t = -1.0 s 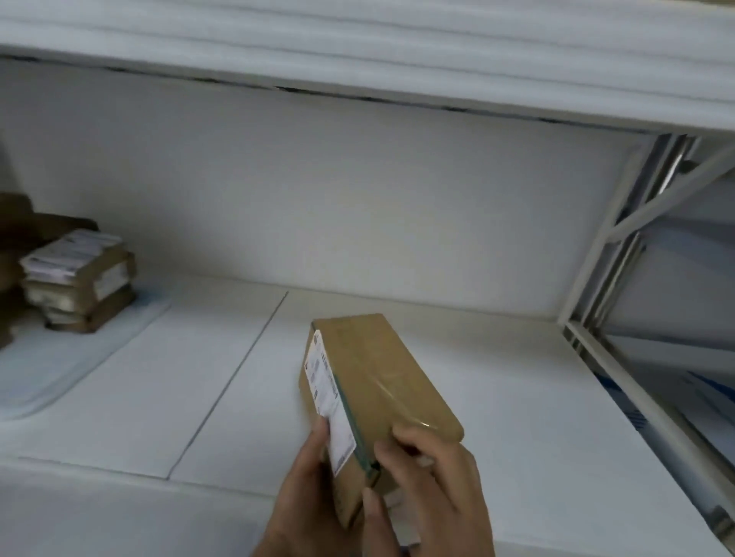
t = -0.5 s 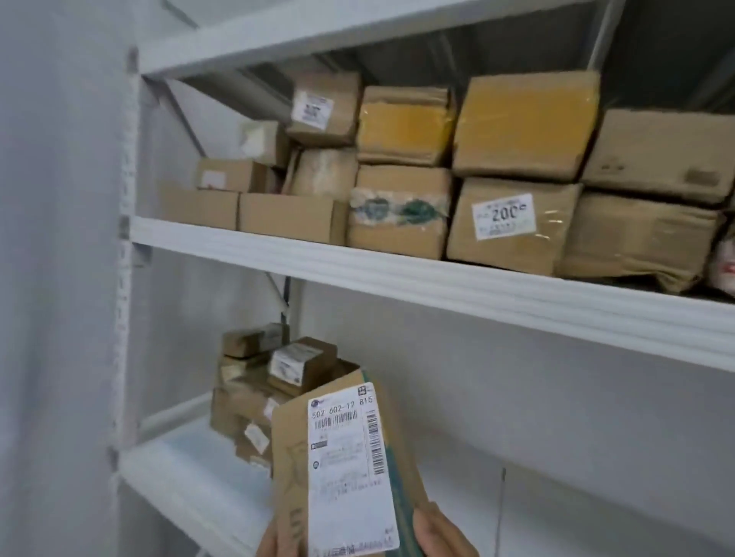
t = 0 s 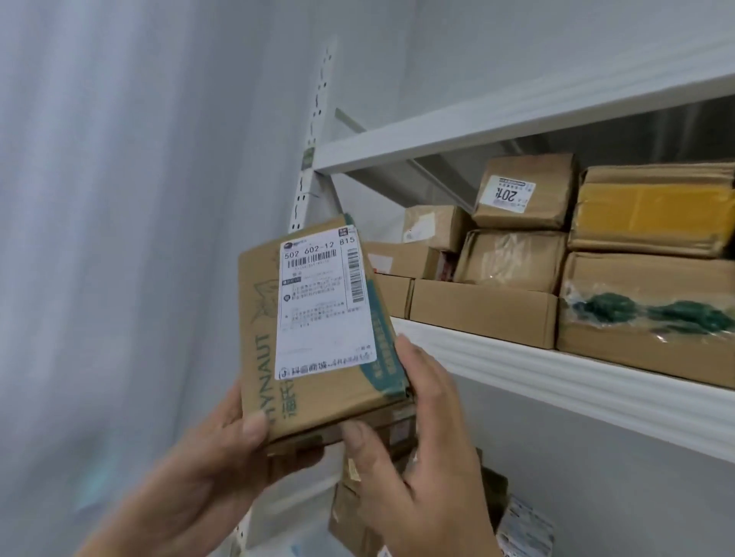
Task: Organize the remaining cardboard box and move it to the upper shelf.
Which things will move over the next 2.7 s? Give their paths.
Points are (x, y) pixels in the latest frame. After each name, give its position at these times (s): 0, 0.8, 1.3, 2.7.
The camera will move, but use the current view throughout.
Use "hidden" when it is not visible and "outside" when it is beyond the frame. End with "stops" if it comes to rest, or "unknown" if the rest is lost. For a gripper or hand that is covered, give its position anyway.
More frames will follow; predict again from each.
brown cardboard box with teal print and shipping label: hidden (332, 213) (371, 214) (355, 216)

